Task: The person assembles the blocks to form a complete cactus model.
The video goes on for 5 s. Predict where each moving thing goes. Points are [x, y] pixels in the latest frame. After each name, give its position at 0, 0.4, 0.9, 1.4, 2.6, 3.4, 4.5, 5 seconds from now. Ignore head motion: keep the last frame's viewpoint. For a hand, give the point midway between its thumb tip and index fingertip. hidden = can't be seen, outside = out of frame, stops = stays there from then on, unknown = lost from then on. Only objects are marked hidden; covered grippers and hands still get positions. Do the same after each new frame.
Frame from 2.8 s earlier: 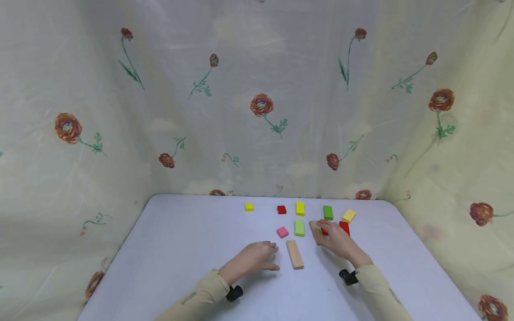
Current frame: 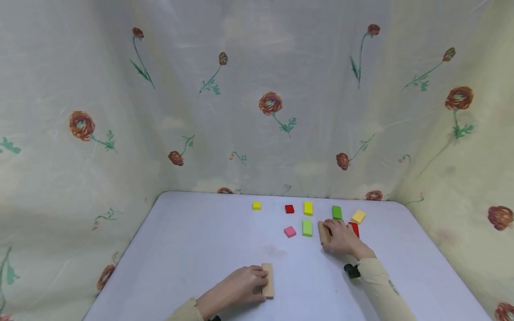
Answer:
long plain wooden block: [268, 280] [258, 288] [253, 290] stops
long plain wooden block: [324, 233] [323, 233] [324, 232] [324, 232] [324, 232] [322, 241] [286, 252] [267, 250]
left hand: [271, 284] [262, 291] [259, 292] [259, 284] [257, 292] stops
right hand: [323, 229] [324, 229] [323, 228] [323, 228] [323, 228] [322, 237] [288, 245] [271, 244]

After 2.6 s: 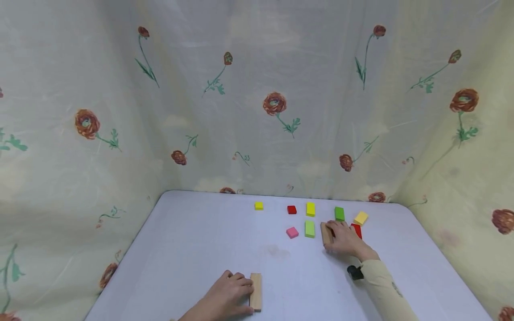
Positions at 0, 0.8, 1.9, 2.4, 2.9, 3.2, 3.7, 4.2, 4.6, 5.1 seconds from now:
long plain wooden block: [326, 234] [324, 242] [288, 253] [269, 251] [259, 252] [258, 254] [257, 257] stops
right hand: [325, 229] [324, 238] [291, 246] [273, 244] [264, 245] [263, 247] [262, 249] stops

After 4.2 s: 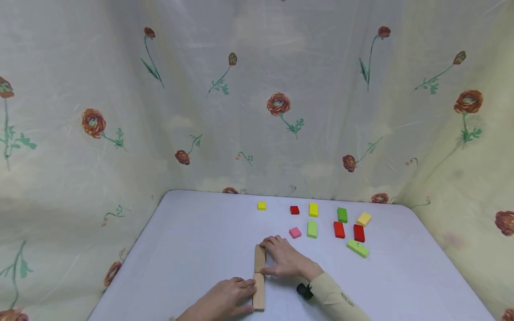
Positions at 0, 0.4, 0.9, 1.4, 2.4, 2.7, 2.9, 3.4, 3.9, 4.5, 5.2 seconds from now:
small pink square block: [295, 233] [295, 233] [295, 233] [295, 233] [295, 233] [295, 232] [295, 232] [294, 232] [292, 232] [275, 231] [263, 236]
right hand: [264, 251] [264, 251] [263, 251] [265, 247] [299, 226] [298, 227] [298, 228] [299, 229] [296, 228] [281, 227] [270, 231]

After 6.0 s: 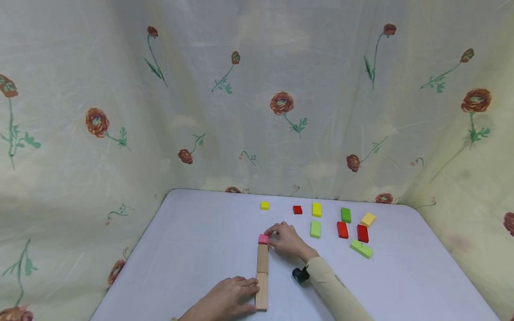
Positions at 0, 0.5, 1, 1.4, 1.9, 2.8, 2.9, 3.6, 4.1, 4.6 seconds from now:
light green rectangular block: [316, 229] [316, 229] [316, 229] [316, 229] [316, 229] [314, 227] [313, 227] [302, 236] [285, 249] [278, 252]
right hand: [271, 234] [270, 234] [270, 234] [281, 224] [311, 217] [317, 227] [317, 227] [306, 232] [291, 244] [283, 247]

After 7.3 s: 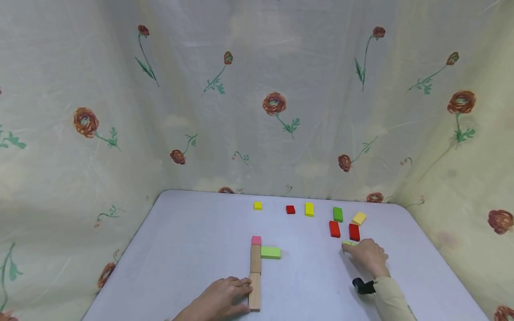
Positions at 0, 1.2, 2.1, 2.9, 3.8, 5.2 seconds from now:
light green block with dark mark: [349, 245] [331, 247] [289, 235] [279, 238] stops
right hand: [351, 245] [334, 242] [294, 231] [284, 234] [290, 227] [336, 223]

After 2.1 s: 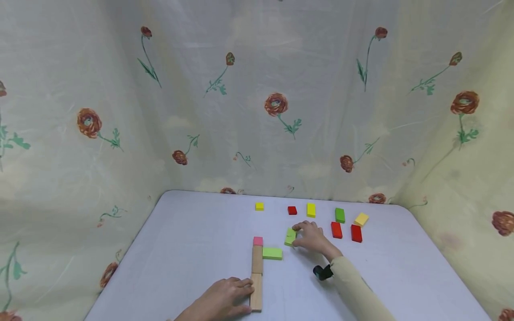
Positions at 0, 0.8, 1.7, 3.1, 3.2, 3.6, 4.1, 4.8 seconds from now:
light green block with dark mark: [291, 236] [281, 239] stops
red rectangular block: [337, 230] [337, 230] [337, 230] [336, 230] [336, 230] [336, 230] [334, 232] [308, 228]
right hand: [295, 232] [286, 235] [292, 228] [337, 224] [338, 224] [338, 225] [336, 227] [312, 223]

